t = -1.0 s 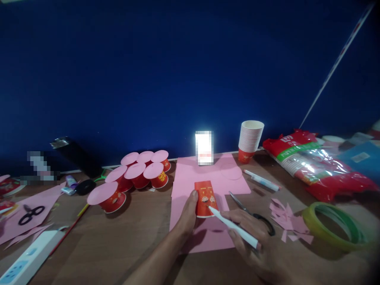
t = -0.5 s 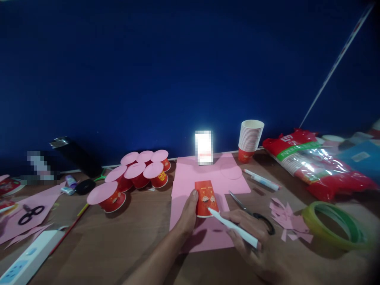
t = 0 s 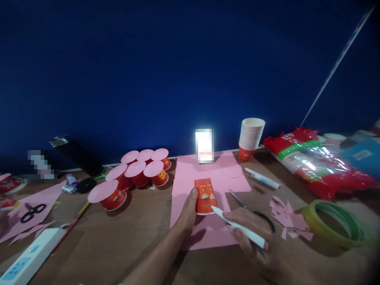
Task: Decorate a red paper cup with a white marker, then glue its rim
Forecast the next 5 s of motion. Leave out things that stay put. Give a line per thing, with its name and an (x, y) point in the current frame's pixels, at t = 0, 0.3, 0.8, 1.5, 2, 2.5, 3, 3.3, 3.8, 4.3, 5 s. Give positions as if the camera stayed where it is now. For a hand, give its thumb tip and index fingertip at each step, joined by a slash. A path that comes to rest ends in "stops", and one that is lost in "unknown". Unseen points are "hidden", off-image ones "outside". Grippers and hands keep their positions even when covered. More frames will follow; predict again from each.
right hand: (238, 228)/(226, 217) (235, 227)/(228, 220) (234, 224)/(224, 216) (233, 222)/(224, 215) (236, 225)/(227, 219) (232, 223)/(224, 217) (233, 224)/(225, 217) (235, 221)/(228, 215) (235, 221)/(226, 216) (231, 225)/(223, 217) (231, 222)/(223, 216)

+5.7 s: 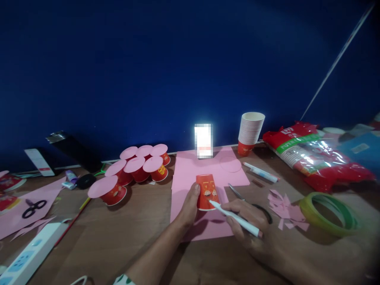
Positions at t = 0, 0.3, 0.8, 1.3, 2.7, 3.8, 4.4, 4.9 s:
white marker: (235, 218) (237, 222) (238, 222) (239, 219) (237, 213) (238, 209) (239, 209) (241, 208)
right hand: (231, 216)/(222, 210) (231, 218)/(224, 216) (231, 217)/(224, 215) (234, 215)/(227, 213) (233, 211)/(228, 215) (234, 206)/(230, 214) (235, 206)/(231, 211) (237, 202)/(233, 209)

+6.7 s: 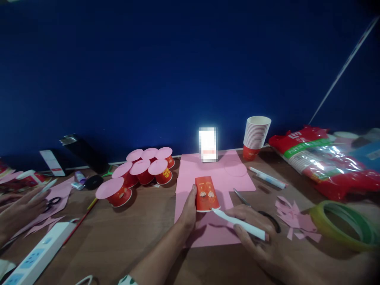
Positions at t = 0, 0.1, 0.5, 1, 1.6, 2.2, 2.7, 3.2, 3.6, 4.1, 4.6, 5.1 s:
white marker: (239, 223) (241, 221) (239, 222) (238, 221) (239, 220) (239, 221) (240, 222) (242, 216) (242, 216) (240, 220) (242, 216) (244, 211)
right hand: (239, 222)/(227, 216) (240, 220)/(229, 213) (237, 221)/(226, 213) (237, 220)/(226, 214) (239, 219)/(227, 213) (238, 220)/(226, 215) (238, 220)/(226, 217) (239, 215)/(227, 212) (239, 215)/(227, 212) (238, 216)/(227, 217) (239, 214)/(227, 213) (240, 209)/(229, 208)

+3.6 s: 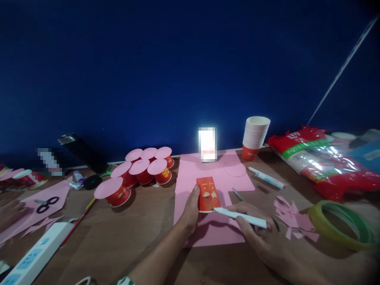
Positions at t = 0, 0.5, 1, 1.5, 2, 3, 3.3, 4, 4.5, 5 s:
right hand: (238, 215)/(227, 212) (237, 216)/(226, 216) (239, 214)/(226, 213) (239, 209)/(228, 208) (239, 209)/(228, 209) (238, 209)/(227, 211) (237, 210)/(225, 215) (237, 213)/(230, 220) (236, 211)/(225, 217) (237, 210)/(227, 214)

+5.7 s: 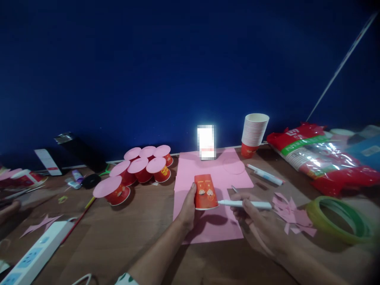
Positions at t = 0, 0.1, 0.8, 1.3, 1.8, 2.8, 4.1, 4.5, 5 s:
white marker: (245, 204) (244, 207) (240, 213) (243, 214) (242, 214) stops
right hand: (241, 198)/(233, 201) (237, 201)/(230, 203) (232, 210)/(225, 209) (233, 209)/(225, 210) (232, 209)/(226, 212) (233, 209)/(228, 214) (232, 207)/(225, 210) stops

